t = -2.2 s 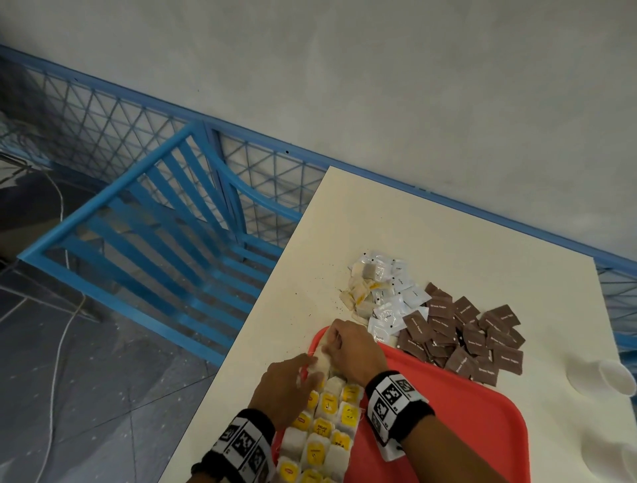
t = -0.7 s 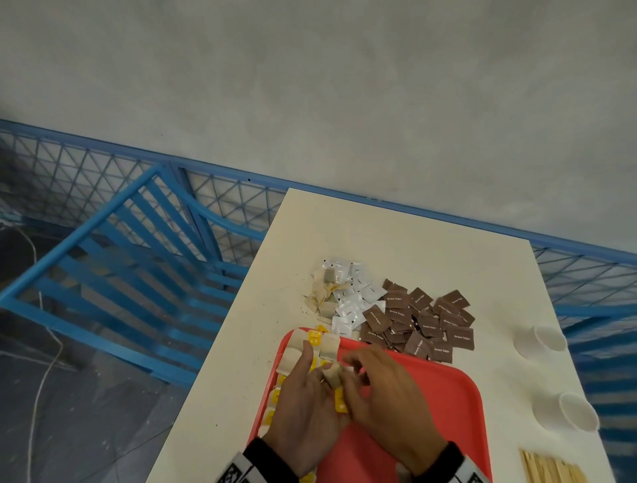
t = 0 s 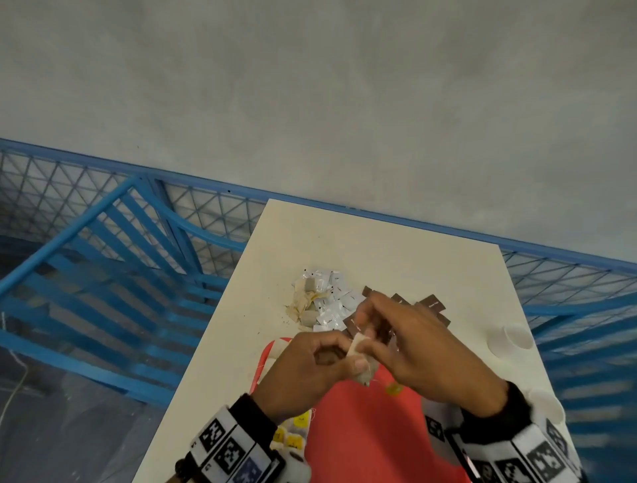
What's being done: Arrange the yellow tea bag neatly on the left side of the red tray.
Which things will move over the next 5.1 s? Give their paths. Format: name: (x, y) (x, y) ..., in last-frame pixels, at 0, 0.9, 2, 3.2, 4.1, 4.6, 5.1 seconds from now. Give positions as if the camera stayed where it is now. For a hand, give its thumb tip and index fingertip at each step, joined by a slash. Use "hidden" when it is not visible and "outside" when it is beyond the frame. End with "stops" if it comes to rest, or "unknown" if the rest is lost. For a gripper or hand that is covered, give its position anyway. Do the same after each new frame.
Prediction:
yellow-tag tea bag: (361, 357) (306, 316) (308, 395) (286, 364) (289, 357) stops
yellow-tag tea bag: hidden hidden hidden hidden hidden (341, 287) (357, 393)
left hand: (364, 358)/(363, 362) (305, 302)/(310, 315) (307, 379)/(312, 389) (264, 381)/(273, 377) (278, 355)/(279, 358) (289, 346)/(291, 351) (309, 317)/(357, 347)
right hand: (361, 342)/(359, 328) (354, 396)/(351, 372) (313, 387)/(319, 382) (290, 370)/(298, 365) (311, 304)/(299, 300) (330, 275)/(325, 270) (337, 379)/(330, 367)

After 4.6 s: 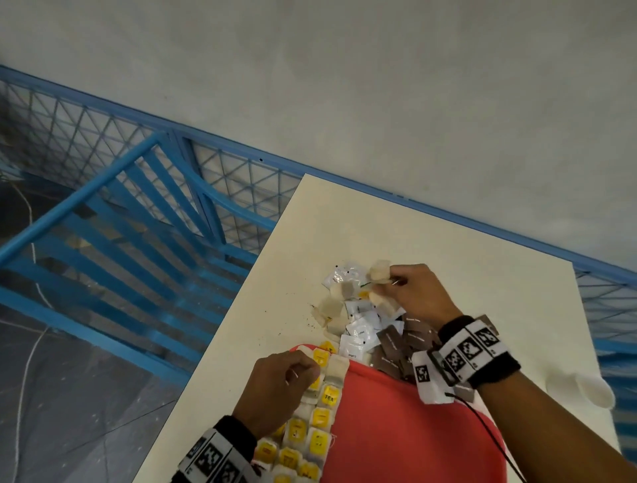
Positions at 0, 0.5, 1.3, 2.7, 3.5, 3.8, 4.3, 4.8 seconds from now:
yellow-tag tea bag: (387, 305) (404, 469) (393, 466) (372, 415) (341, 395) (332, 389) (331, 395) (332, 395)
yellow-tag tea bag: hidden hidden hidden hidden hidden hidden (281, 404) (355, 430)
left hand: (317, 370)/(319, 378) (350, 352)/(405, 394) (335, 416)/(344, 421) (364, 407)/(366, 415) (295, 388)/(295, 404) (289, 393)/(283, 412) (306, 407)/(313, 421) (349, 462)/(359, 482)
right hand: (374, 287)/(370, 280) (380, 446)/(371, 424) (389, 464)/(397, 424) (380, 436)/(377, 423) (343, 401)/(347, 411) (330, 399)/(338, 404) (334, 390)/(350, 397) (367, 424)/(370, 428)

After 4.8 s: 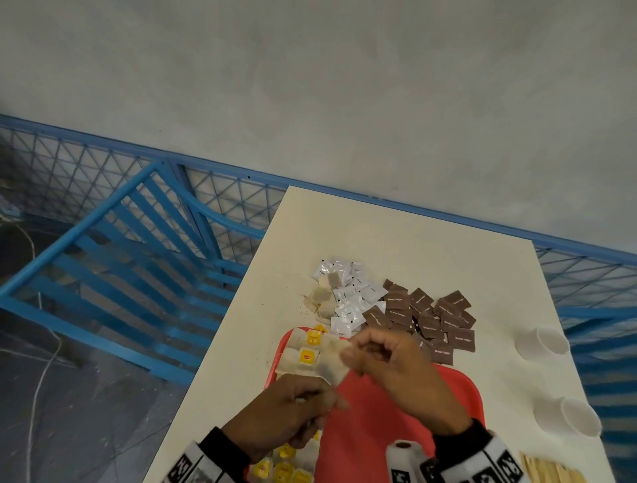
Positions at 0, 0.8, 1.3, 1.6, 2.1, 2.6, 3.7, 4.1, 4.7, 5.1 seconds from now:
yellow-tag tea bag: (334, 361) (308, 326) (293, 342) (290, 368) stops
yellow-tag tea bag: hidden hidden hidden hidden hidden (255, 400) (359, 358) (329, 334) (306, 341) (299, 385)
left hand: (334, 391)/(344, 408) (302, 334)/(302, 329) (275, 346)/(275, 336) (243, 370)/(248, 376) (233, 367)/(247, 382) (249, 343)/(284, 365) (343, 353)/(338, 343) (330, 340)/(326, 351) (301, 352)/(293, 356) (280, 378)/(279, 387)
right hand: (343, 353)/(346, 359) (331, 323)/(322, 317) (291, 349)/(299, 350) (297, 375)/(307, 382) (284, 381)/(297, 371) (276, 390)/(287, 382) (361, 359)/(362, 346) (328, 342)/(334, 338) (308, 338)/(311, 338) (308, 381)/(305, 389)

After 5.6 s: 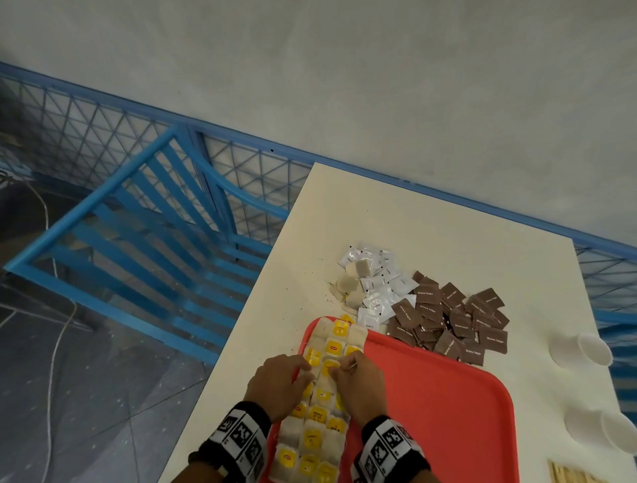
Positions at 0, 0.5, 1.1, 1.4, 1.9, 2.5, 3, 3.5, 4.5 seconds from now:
green-tag tea bag: hidden (312, 344) (325, 344) (327, 342) (371, 328) (333, 338) (389, 419) (446, 416) (350, 392)
left hand: (311, 368)/(310, 369) (318, 333)/(337, 316) (332, 328)/(351, 315) (340, 327)/(353, 319) (391, 310)/(419, 317) (336, 323)/(337, 323) (383, 431)/(375, 413) (462, 406)/(466, 412) (347, 388)/(347, 395)
right hand: (334, 369)/(341, 370) (342, 369)/(326, 353) (382, 433)/(372, 417) (425, 469)/(429, 459) (351, 410)/(347, 374) (443, 422)/(438, 428) (501, 405)/(474, 393) (522, 374)/(499, 364) (380, 396)/(381, 395)

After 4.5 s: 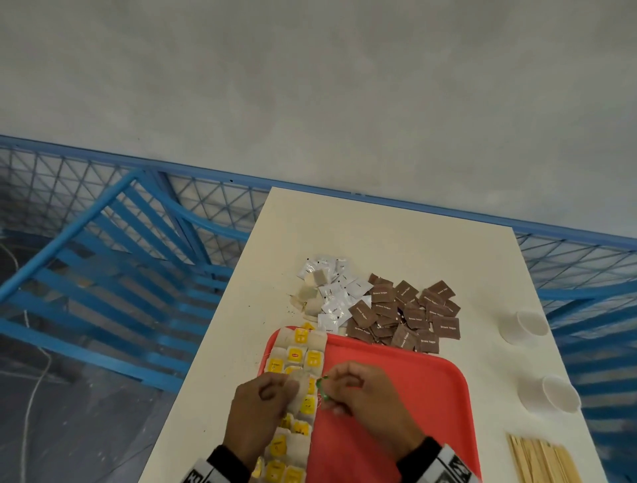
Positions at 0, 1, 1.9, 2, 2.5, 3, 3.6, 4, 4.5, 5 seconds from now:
green-tag tea bag: (302, 389) (313, 382) stops
yellow-tag tea bag: (320, 277) (320, 277) (320, 277) (320, 277) (320, 277) (320, 277) (320, 277) (320, 277) (330, 266) (343, 253)
yellow-tag tea bag: hidden hidden (305, 293) (305, 293) (305, 293) (317, 298) (345, 274) (293, 313) hidden hidden
beige tea bag: hidden hidden (296, 300) (296, 300) (296, 300) (303, 298) (294, 279) (285, 292) (273, 310) (259, 331)
left hand: (296, 385)/(297, 391) (283, 386)/(285, 390) (295, 416)/(295, 414) (291, 388)/(290, 388) (278, 308)/(272, 313) (291, 300)/(304, 294) (288, 276)/(287, 276) (293, 286)/(301, 297) (271, 317)/(262, 340) (284, 321)/(278, 341)
right hand: (323, 386)/(325, 385) (315, 382)/(318, 386) (308, 379)/(319, 379) (315, 360)/(319, 367) (315, 314)/(311, 302) (330, 301)/(330, 298) (352, 279)/(352, 274) (301, 307)/(298, 309) (320, 290)/(311, 273) (344, 248)/(347, 257)

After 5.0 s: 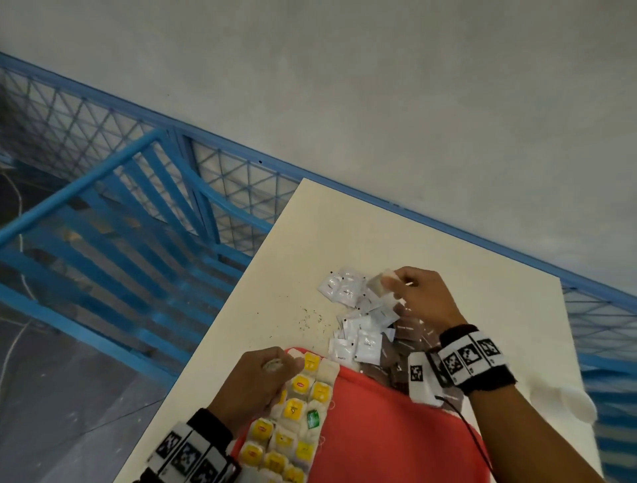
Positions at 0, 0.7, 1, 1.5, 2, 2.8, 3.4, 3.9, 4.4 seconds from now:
yellow-tag tea bag: (382, 284) (375, 441) (361, 462) (334, 428) (286, 453) (260, 426) (259, 427) (263, 470) (263, 470)
yellow-tag tea bag: hidden hidden hidden hidden hidden hidden hidden (267, 430) (301, 452)
beige tea bag: (273, 365) (342, 470) (317, 459) (264, 407) (242, 421) (225, 429) (228, 417) (264, 413) (298, 419)
left hand: (304, 360)/(292, 380) (395, 479)/(382, 418) (364, 448)/(373, 473) (323, 400)/(319, 395) (281, 430)/(273, 425) (242, 425)/(251, 425) (254, 418)/(241, 420) (270, 373)/(296, 394) (303, 388)/(312, 384)
right hand: (384, 278)/(386, 288) (395, 420)/(370, 457) (374, 440)/(372, 428) (352, 429)/(342, 427) (285, 436)/(289, 433) (267, 418)/(267, 426) (263, 420)/(270, 413) (283, 471)/(302, 461) (326, 463)/outside

